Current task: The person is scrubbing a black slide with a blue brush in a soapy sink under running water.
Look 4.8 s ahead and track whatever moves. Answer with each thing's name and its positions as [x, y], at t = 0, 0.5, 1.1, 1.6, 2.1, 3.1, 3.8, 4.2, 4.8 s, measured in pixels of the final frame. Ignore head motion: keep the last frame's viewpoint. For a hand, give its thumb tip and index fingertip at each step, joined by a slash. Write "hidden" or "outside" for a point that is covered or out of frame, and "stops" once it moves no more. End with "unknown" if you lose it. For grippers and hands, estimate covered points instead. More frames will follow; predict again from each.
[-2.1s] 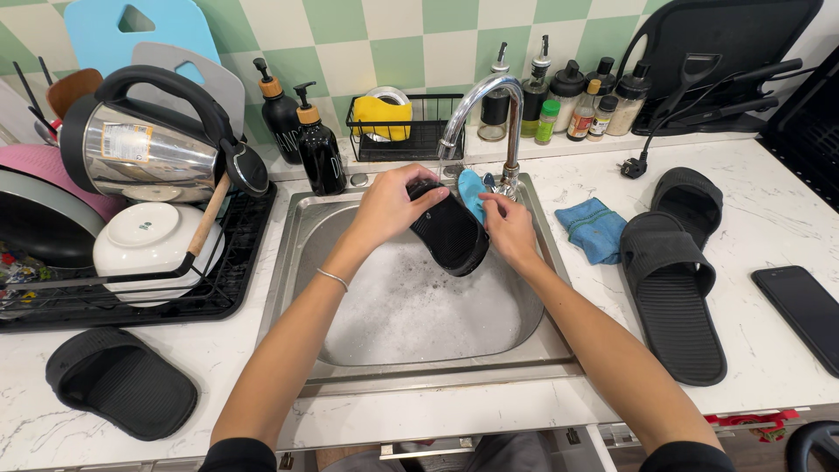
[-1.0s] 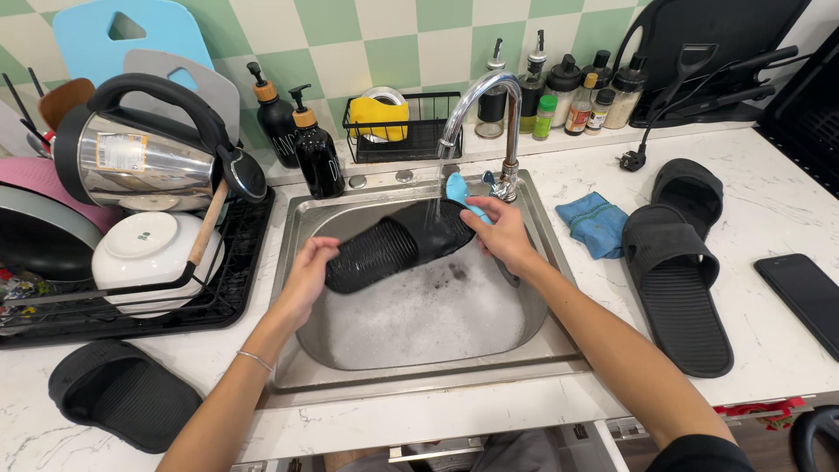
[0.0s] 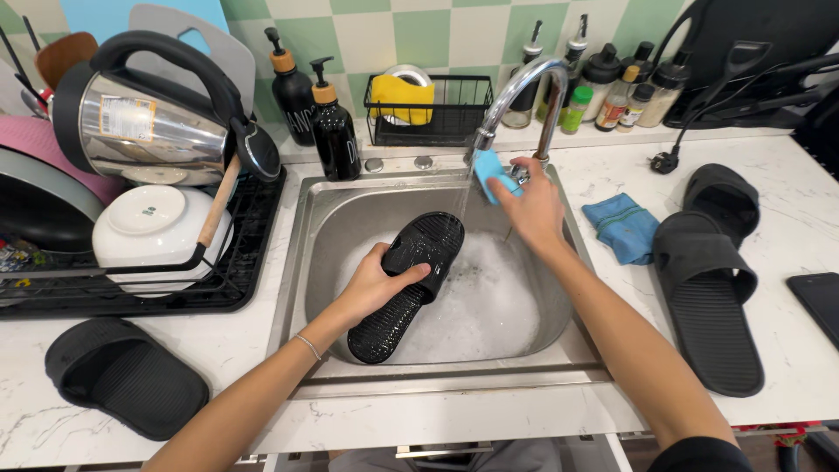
black slide sandal: [406, 286] [387, 275] [380, 267] [390, 273] [396, 275] [395, 277] [396, 278] [397, 281] [399, 286]
blue scrub brush: [493, 176] [500, 179] [456, 255] [447, 276] [437, 232] [455, 224] [441, 248] [447, 243] [435, 263]
left hand: [427, 270]/[405, 261] [403, 259]/[379, 248] [392, 249]/[382, 240] [401, 259]/[394, 247] [405, 252]/[393, 240] [398, 249]/[412, 238] [405, 249]/[414, 239] [399, 247]/[413, 242] [406, 245]/[422, 244]
right hand: [490, 185]/[518, 165] [502, 185]/[522, 167] [469, 265]/[470, 260] [453, 281]/[455, 270] [444, 242]/[472, 233] [452, 234]/[490, 230] [449, 258]/[483, 245] [448, 255]/[481, 241] [443, 278]/[465, 258]

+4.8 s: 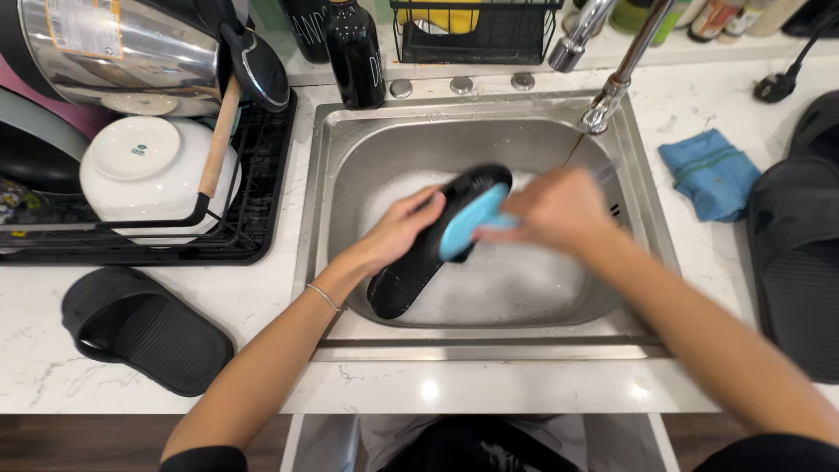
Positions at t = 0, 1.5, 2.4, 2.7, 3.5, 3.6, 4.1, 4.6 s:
black slide sandal: [430, 244] [422, 257] [432, 245] [434, 243] [437, 223] [433, 233] [432, 231] [436, 226]
blue scrub brush: [475, 219] [453, 244] [508, 186] [500, 184] [503, 174] [473, 220] [478, 221] [494, 204]
left hand: [442, 197]/[459, 192] [446, 210]/[462, 194] [451, 265]/[459, 191] [446, 280]/[452, 198] [437, 248]/[441, 193] [438, 252]/[451, 198] [438, 251]/[441, 191] [433, 253]/[448, 194]
right hand: [484, 237]/[513, 214] [460, 256]/[504, 237] [508, 205]/[556, 197] [497, 202]/[546, 192] [502, 193]/[541, 175] [482, 242]/[517, 215] [484, 242]/[516, 214] [499, 227]/[528, 197]

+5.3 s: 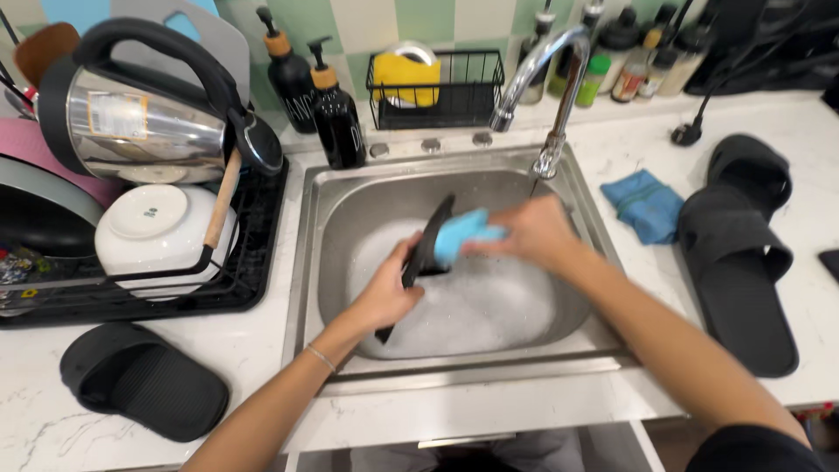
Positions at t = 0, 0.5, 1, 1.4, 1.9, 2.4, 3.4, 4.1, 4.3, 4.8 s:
black slide sandal: [417, 262] [423, 266] [419, 275] [418, 267] [418, 268] [413, 274] [414, 263] [409, 258] [412, 243] [416, 243]
blue scrub brush: [463, 235] [468, 231] [450, 269] [478, 215] [461, 243] [441, 275] [468, 226] [456, 240] [472, 219] [477, 216]
left hand: [415, 290]/[420, 235] [433, 289]/[432, 245] [417, 244]/[431, 248] [406, 245]/[421, 250] [409, 240]/[424, 243] [428, 264]/[429, 246] [402, 232]/[422, 233] [393, 226]/[409, 226] [384, 218]/[405, 225] [382, 219]/[408, 224]
right hand: [468, 255]/[490, 234] [474, 249]/[495, 224] [461, 287]/[492, 262] [476, 231]/[518, 222] [470, 262]/[503, 237] [453, 290]/[487, 264] [466, 243]/[492, 219] [466, 258]/[496, 240] [469, 236]/[509, 226] [480, 236]/[500, 214]

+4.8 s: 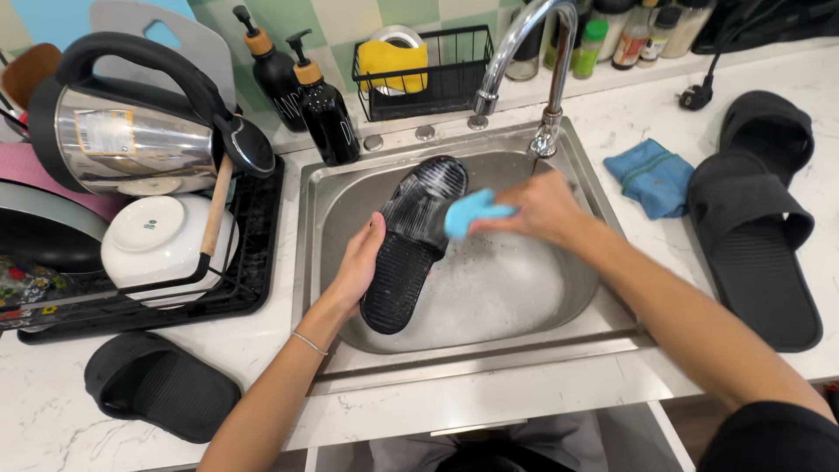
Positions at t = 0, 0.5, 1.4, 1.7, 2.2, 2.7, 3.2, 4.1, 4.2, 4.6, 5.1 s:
blue scrub brush: [472, 212] [470, 223] [455, 249] [461, 243] [463, 244] [476, 210] [484, 208] [482, 203] [456, 246] [464, 220] [444, 265]
left hand: [375, 221]/[403, 224] [403, 240]/[406, 227] [394, 226]/[404, 220] [390, 226]/[400, 217] [394, 230]/[404, 222] [395, 229]/[407, 228] [396, 230]/[406, 230] [399, 230]/[395, 215] [404, 231]/[397, 208] [412, 242]/[408, 221] [412, 244]/[408, 223]
right hand: [475, 234]/[496, 210] [475, 242]/[495, 215] [461, 266]/[490, 246] [465, 263]/[496, 244] [466, 263]/[503, 247] [476, 234]/[490, 211] [481, 227]/[517, 211] [481, 224]/[508, 210] [465, 264]/[503, 246] [466, 240]/[485, 213] [455, 280]/[481, 258]

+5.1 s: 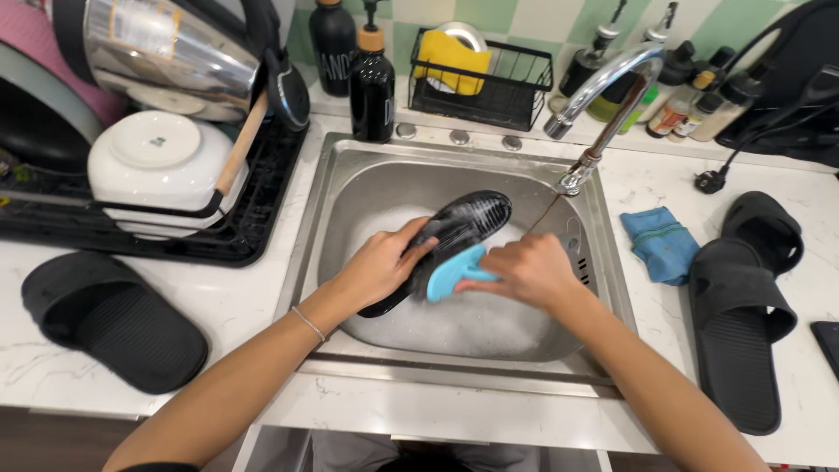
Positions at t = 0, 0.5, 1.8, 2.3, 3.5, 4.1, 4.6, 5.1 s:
black slide sandal: [437, 249] [429, 252] [446, 247] [443, 241] [430, 262] stops
blue scrub brush: [458, 271] [483, 237] [524, 184] [524, 186] [493, 224] [511, 206] stops
left hand: [436, 243]/[435, 220] [433, 245]/[437, 208] [439, 246]/[445, 210] [418, 252]/[435, 208] [444, 249]/[439, 219] [441, 254]/[443, 228] [439, 248]/[438, 220] [436, 257]/[440, 228]
right hand: [466, 289]/[496, 273] [485, 255]/[516, 241] [514, 201]/[544, 210] [515, 206]/[538, 217] [486, 242]/[513, 239] [500, 220]/[533, 225] [503, 226]/[525, 215] [503, 232]/[526, 225]

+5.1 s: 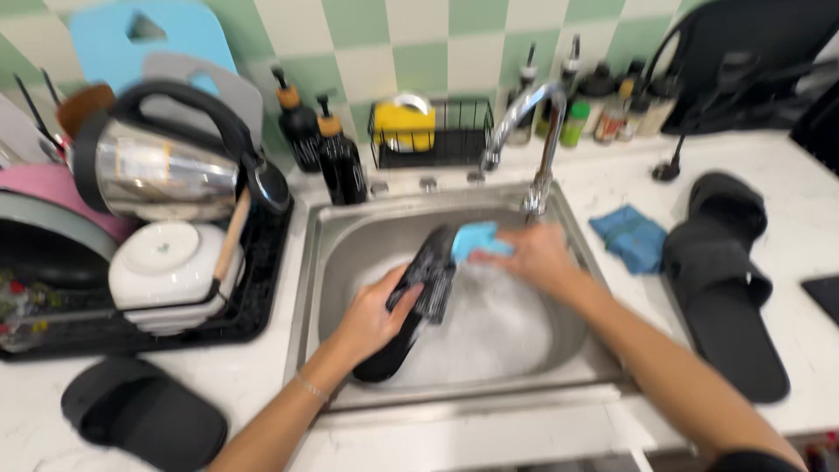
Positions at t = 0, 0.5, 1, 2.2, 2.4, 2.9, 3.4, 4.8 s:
blue scrub brush: [477, 240] [465, 258] [462, 267] [476, 243] [481, 233] [477, 238] [473, 251] [477, 237]
right hand: [476, 260]/[497, 249] [467, 278]/[483, 256] [461, 289]/[496, 282] [470, 261]/[502, 259] [475, 252]/[506, 251] [476, 261]/[503, 250] [473, 273]/[493, 254] [474, 256]/[496, 240]

